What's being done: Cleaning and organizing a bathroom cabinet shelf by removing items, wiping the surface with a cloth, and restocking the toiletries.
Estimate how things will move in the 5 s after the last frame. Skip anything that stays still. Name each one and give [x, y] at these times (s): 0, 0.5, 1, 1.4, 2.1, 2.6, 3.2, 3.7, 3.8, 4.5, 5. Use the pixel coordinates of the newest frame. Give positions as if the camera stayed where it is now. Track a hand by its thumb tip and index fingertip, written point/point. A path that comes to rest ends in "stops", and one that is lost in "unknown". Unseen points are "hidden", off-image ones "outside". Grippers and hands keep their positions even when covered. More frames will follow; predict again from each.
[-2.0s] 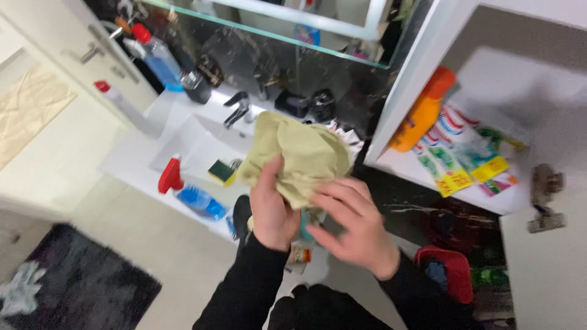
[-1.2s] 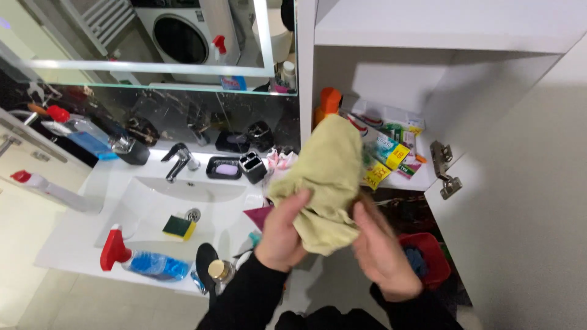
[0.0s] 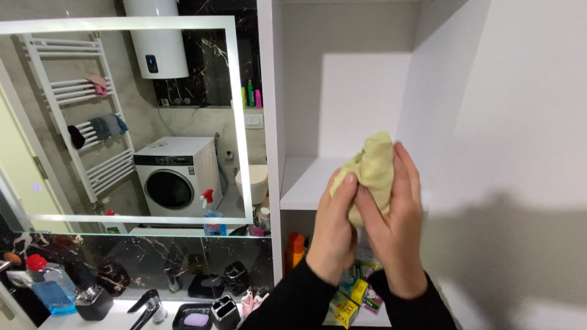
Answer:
yellow-green cleaning cloth: [369, 172] [375, 32] [324, 51] [323, 34] [284, 41] [256, 56] [281, 70] [291, 178] [290, 189] [345, 172] [372, 173]
left hand: [353, 175]/[369, 162] [297, 143]/[282, 106] [272, 145]/[265, 112] [276, 144]/[267, 113] [276, 147]/[265, 112] [252, 157]/[230, 121] [266, 152]/[255, 120] [256, 153]/[248, 121] [253, 153]/[245, 122] [298, 215]/[294, 204] [291, 213]/[286, 209]
right hand: [361, 186]/[390, 147] [368, 46]/[396, 13] [321, 74]/[319, 49] [321, 63]/[316, 42] [295, 32]/[304, 24] [251, 46]/[265, 30] [287, 29]/[284, 29] [272, 164]/[278, 171] [267, 188]/[283, 188] [321, 164]/[328, 162] [361, 166]/[373, 164]

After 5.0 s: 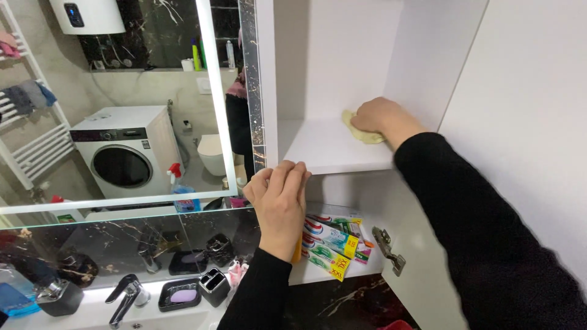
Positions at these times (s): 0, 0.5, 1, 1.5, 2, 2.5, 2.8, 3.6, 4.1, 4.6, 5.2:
yellow-green cleaning cloth: [363, 128] [314, 158] [366, 159] outside [454, 17] [436, 10] [401, 91] [333, 126] [386, 147] [358, 42] [364, 58]
left hand: [307, 170]/[301, 166] [300, 176]/[295, 164] [343, 177]/[338, 160] [313, 183]/[333, 156] [324, 171]/[332, 154] [325, 173]/[335, 152] [325, 164]/[336, 153] [315, 202]/[305, 176] [315, 200]/[307, 170] [304, 202]/[307, 170] [301, 208]/[302, 172]
right hand: [353, 122]/[363, 120] [296, 145]/[307, 149] [359, 179]/[360, 153] outside [414, 45]/[433, 2] [392, 29]/[400, 6] [373, 105]/[378, 104] [296, 128]/[297, 129] [370, 134]/[346, 138] outside/[335, 18] [343, 59]/[365, 16]

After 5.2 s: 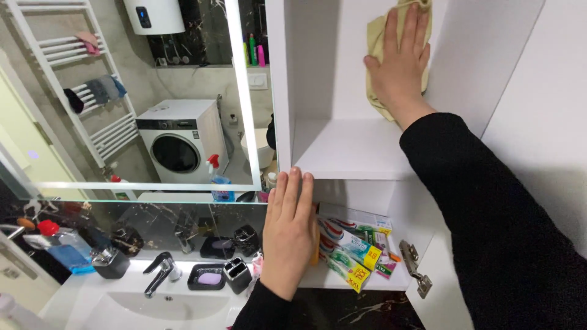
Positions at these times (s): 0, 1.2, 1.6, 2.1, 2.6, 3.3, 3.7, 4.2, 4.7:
yellow-green cleaning cloth: [393, 55] [341, 157] [381, 155] [406, 164] [399, 167] outside outside outside outside
left hand: [307, 211]/[308, 175] [313, 215]/[306, 178] [308, 214]/[297, 178] [303, 217]/[299, 179] [300, 226]/[284, 191] outside outside outside outside
right hand: [369, 56]/[394, 8] [317, 161]/[308, 161] [353, 133]/[347, 144] [400, 142]/[404, 146] [397, 190]/[382, 192] outside outside outside outside

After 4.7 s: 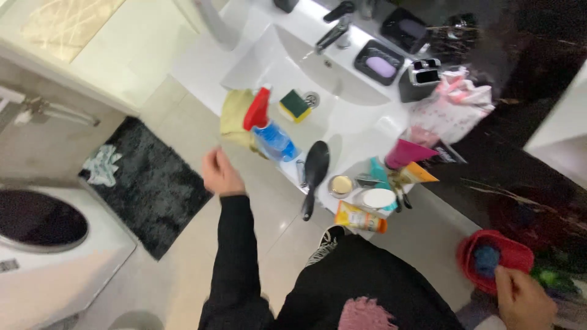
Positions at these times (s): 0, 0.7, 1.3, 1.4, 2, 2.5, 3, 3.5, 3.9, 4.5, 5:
left hand: [218, 154]/[219, 148] [572, 308]/[522, 296] outside outside unknown
right hand: [501, 267]/[501, 284] outside outside outside unknown

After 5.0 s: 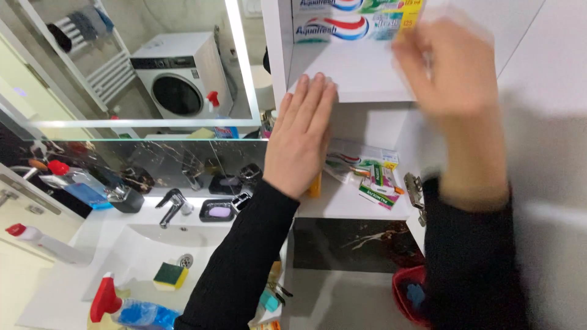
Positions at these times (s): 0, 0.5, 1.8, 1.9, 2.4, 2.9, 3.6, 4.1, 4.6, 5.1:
green Aquafresh toothpaste box: [362, 157] [354, 154] outside outside outside outside stops
orange sunscreen bottle: [316, 185] [316, 185] [316, 185] [316, 185] [316, 185] [316, 185] [311, 178] [443, 133] outside outside
left hand: [326, 126]/[334, 86] [321, 223]/[318, 199] [338, 28]/outside outside [339, 21]/outside [352, 27]/outside [297, 240]/[295, 218] [354, 202]/[345, 163] [371, 94]/[362, 73] [366, 97]/[359, 76]
right hand: [397, 46]/[409, 55] [355, 163]/[356, 146] outside outside outside [446, 10]/outside [305, 189]/[316, 177] [413, 164]/[455, 149] outside [462, 4]/outside

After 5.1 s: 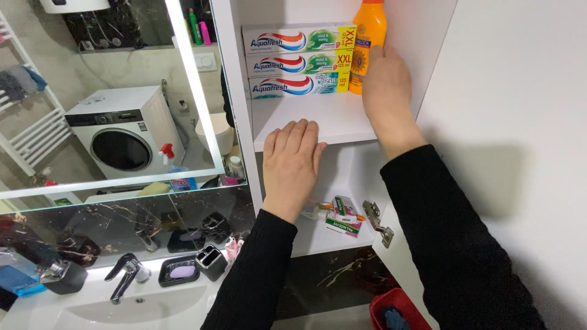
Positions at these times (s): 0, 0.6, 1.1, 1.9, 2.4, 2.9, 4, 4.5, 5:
orange sunscreen bottle: [367, 44] [369, 45] [367, 72] [367, 72] [367, 72] [367, 72] hidden hidden hidden
white Pronamel toothpaste tube: [310, 212] [310, 212] [302, 205] [294, 198] [305, 191] [291, 20] hidden hidden hidden
Palmolive soap boxes: [344, 216] [344, 216] [344, 216] [344, 216] [344, 216] [344, 216] [344, 216] [330, 224] [333, 233]
left hand: [322, 141]/[314, 124] [325, 144]/[313, 126] [310, 170]/[300, 141] [302, 238]/[293, 227] [313, 183]/[317, 164] [309, 99]/[301, 83] [316, 195]/[320, 189] [342, 251]/[331, 238] [324, 242]/[326, 235]
right hand: [380, 66]/[376, 57] [372, 85]/[367, 82] [382, 176]/[379, 169] [312, 205]/[316, 201] [338, 214]/[340, 190] [310, 16]/[307, 16] [370, 191]/[366, 186] [329, 218]/[333, 203] [333, 241]/[331, 217]

